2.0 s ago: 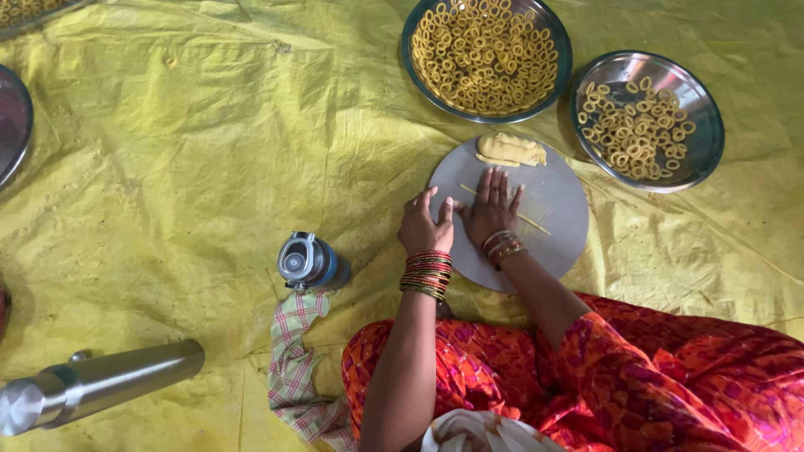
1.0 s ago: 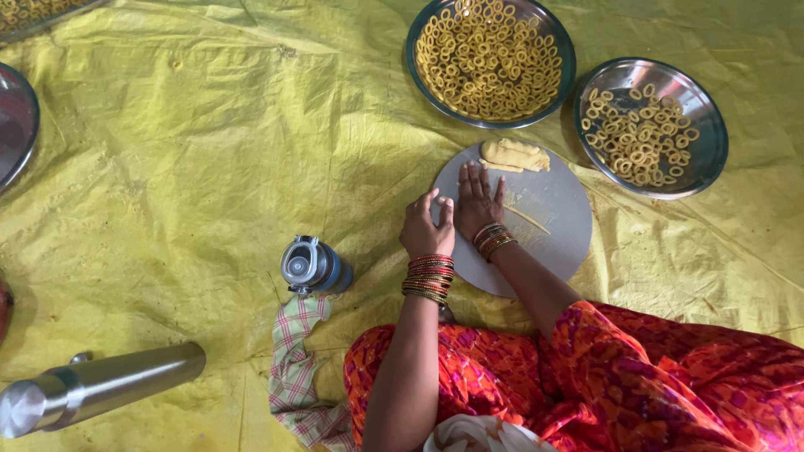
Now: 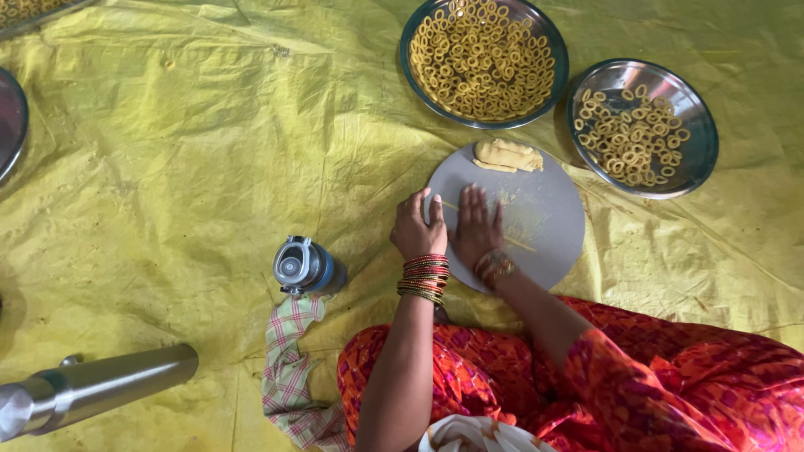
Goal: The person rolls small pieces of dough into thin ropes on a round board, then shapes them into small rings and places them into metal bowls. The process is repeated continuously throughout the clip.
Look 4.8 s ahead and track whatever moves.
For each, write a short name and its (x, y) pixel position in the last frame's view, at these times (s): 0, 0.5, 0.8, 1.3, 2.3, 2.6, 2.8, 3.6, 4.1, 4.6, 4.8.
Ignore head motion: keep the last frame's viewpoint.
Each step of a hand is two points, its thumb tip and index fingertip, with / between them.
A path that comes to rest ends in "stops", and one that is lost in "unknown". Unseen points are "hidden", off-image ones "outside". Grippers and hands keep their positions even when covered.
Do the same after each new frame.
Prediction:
long thin dough rope: (486, 225) (483, 242) (498, 223) (508, 210) (515, 208) (503, 236) (512, 212) (516, 222) (523, 212) (526, 211) (520, 235)
left hand: (436, 197)/(425, 191) (437, 197)/(426, 191) (438, 197)/(426, 192) (438, 199)/(428, 195) (440, 203)/(429, 198) (439, 202)/(428, 196) (440, 205)/(429, 199) (436, 206)/(426, 202) stops
right hand: (448, 224)/(467, 185) (448, 260)/(462, 216) (456, 238)/(488, 200) (480, 215)/(517, 183) (496, 211)/(530, 184) (481, 274)/(511, 235) (496, 223)/(530, 194) (500, 251)/(533, 216) (514, 228)/(552, 198) (522, 226)/(561, 195) (510, 280)/(544, 245)

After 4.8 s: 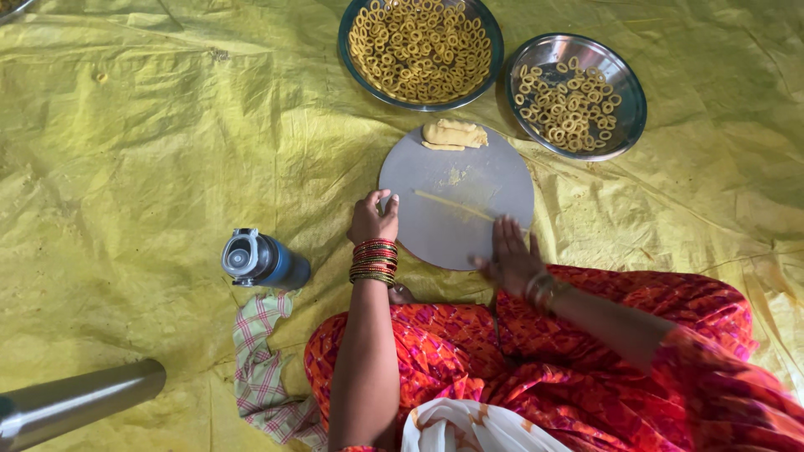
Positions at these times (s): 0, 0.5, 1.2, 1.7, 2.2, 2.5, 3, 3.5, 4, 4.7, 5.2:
long thin dough rope: (475, 212) (480, 206) (472, 225) (473, 230) (456, 230) (457, 223) (468, 222) (467, 224) (464, 226) (461, 227) (476, 210)
left hand: (396, 198)/(386, 196) (394, 199)/(384, 196) (395, 211)/(384, 205) (400, 218)/(409, 200) (401, 226)/(407, 220) (409, 220)/(408, 218) (422, 217)/(422, 211) (421, 212)/(418, 203) (423, 224)/(418, 212) (412, 239)/(416, 217) (421, 232)/(412, 218)
right hand: (471, 256)/(499, 218) (478, 243)/(506, 209) (496, 278)/(507, 238) (499, 185)/(500, 174) (449, 218)/(445, 203) (440, 226)/(441, 205) (438, 221)/(441, 210) (440, 219)/(440, 210) (437, 222)/(438, 212) (440, 215)/(440, 211) (452, 202)/(446, 190)

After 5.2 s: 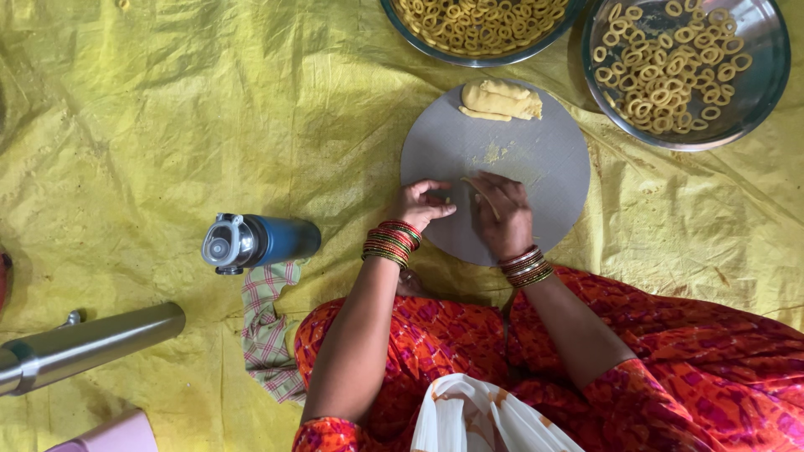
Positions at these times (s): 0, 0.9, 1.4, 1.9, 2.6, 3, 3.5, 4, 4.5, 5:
long thin dough rope: (496, 213) (501, 216) (501, 216) (494, 217) (484, 221) (477, 212) (472, 211) (473, 213) (471, 211) (484, 200)
small dough ring: (446, 201) (464, 203) (564, 176) hidden hidden hidden hidden hidden hidden hidden
left hand: (451, 210)/(447, 191) (454, 206)/(457, 180) (441, 202)/(442, 187) (446, 203)/(444, 190) (448, 199)/(448, 178) (446, 195)/(448, 178) (447, 194)/(448, 177) (451, 202)/(450, 186) (454, 206)/(457, 193) (455, 210)/(454, 190)
right hand: (479, 190)/(472, 177) (508, 224)/(469, 195) (549, 170)/(568, 148) (478, 202)/(476, 196) (469, 210)/(474, 185) (464, 212)/(470, 193) (465, 209)/(467, 201) (459, 213)/(458, 205) (460, 212)/(460, 203) (491, 196)/(481, 170)

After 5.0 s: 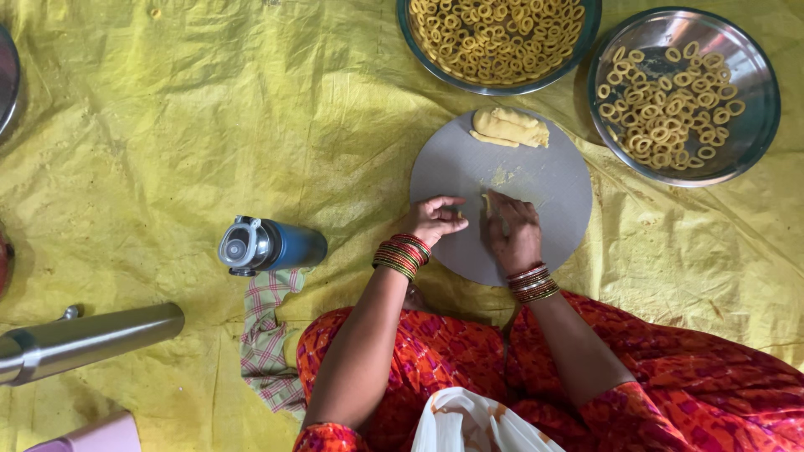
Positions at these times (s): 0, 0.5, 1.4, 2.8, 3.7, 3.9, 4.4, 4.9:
long thin dough rope: (491, 217) (486, 217) (486, 217) (495, 232) (484, 229) (475, 235) (473, 233) (496, 231)
small dough ring: (459, 215) (471, 220) (591, 166) hidden hidden hidden hidden hidden
left hand: (462, 225)/(461, 206) (464, 225)/(467, 206) (459, 229)/(460, 210) (472, 216)/(475, 221) (470, 212)/(479, 207) (471, 217)/(478, 210) (464, 231)/(482, 221) (472, 227)/(476, 224)
right hand: (499, 214)/(492, 189) (480, 216)/(468, 203) (604, 171)/(613, 171) (502, 227)/(495, 227) (493, 242)/(492, 231) (480, 247)/(479, 238) (481, 245)/(482, 233) (505, 235)/(498, 222)

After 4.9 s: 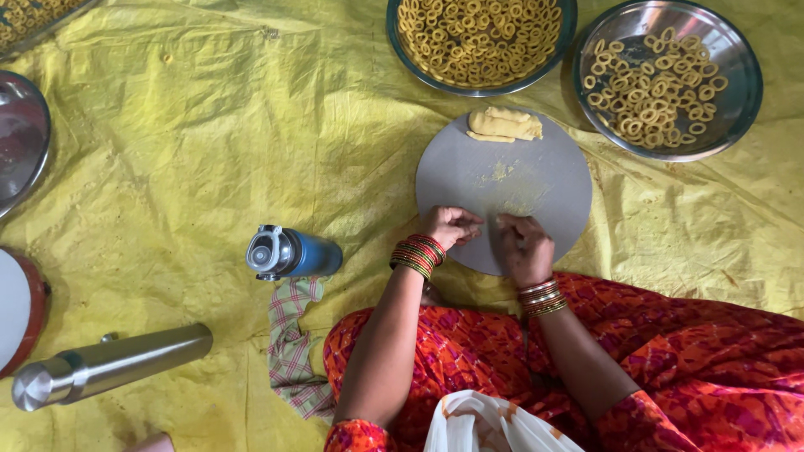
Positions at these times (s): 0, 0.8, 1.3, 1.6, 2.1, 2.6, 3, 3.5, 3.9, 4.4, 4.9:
small dough ring: (475, 227) (483, 226) (507, 220) (662, 111) hidden hidden hidden hidden hidden hidden hidden
short thick dough strip: hidden (490, 138) (490, 138) (490, 138) (490, 138) (490, 138) (486, 138) (488, 145) (487, 199) (495, 209) (495, 212)
left hand: (476, 227)/(480, 224) (480, 216)/(487, 210) (476, 217)/(480, 206) (468, 213)/(469, 200) (461, 213)/(456, 204) (463, 215)/(456, 205) (461, 220)/(456, 208) (460, 219)/(454, 208) (452, 232)/(443, 204) (458, 227)/(459, 209) (462, 224)/(454, 222)
right hand: (510, 226)/(502, 215) (506, 227)/(497, 209) (515, 230)/(513, 231) (640, 113)/(668, 89) (499, 136)/(506, 110) (522, 131)/(516, 117) (487, 143)/(478, 125) (481, 161)/(477, 155) (500, 207)/(483, 187) (503, 203)/(494, 190) (505, 223)/(500, 214)

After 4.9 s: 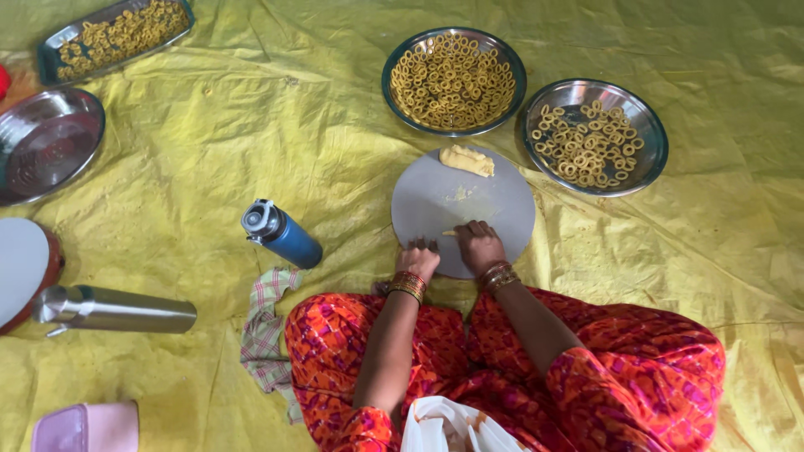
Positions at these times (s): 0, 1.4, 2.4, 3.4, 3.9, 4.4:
short thick dough strip: (457, 232) (478, 221) (468, 243) (481, 236) stops
left hand: (431, 243)/(425, 243) (428, 237)/(431, 231) stops
right hand: (463, 238)/(460, 231) (451, 227)/(482, 203) (461, 256)/(472, 236) (434, 265)/(458, 229) stops

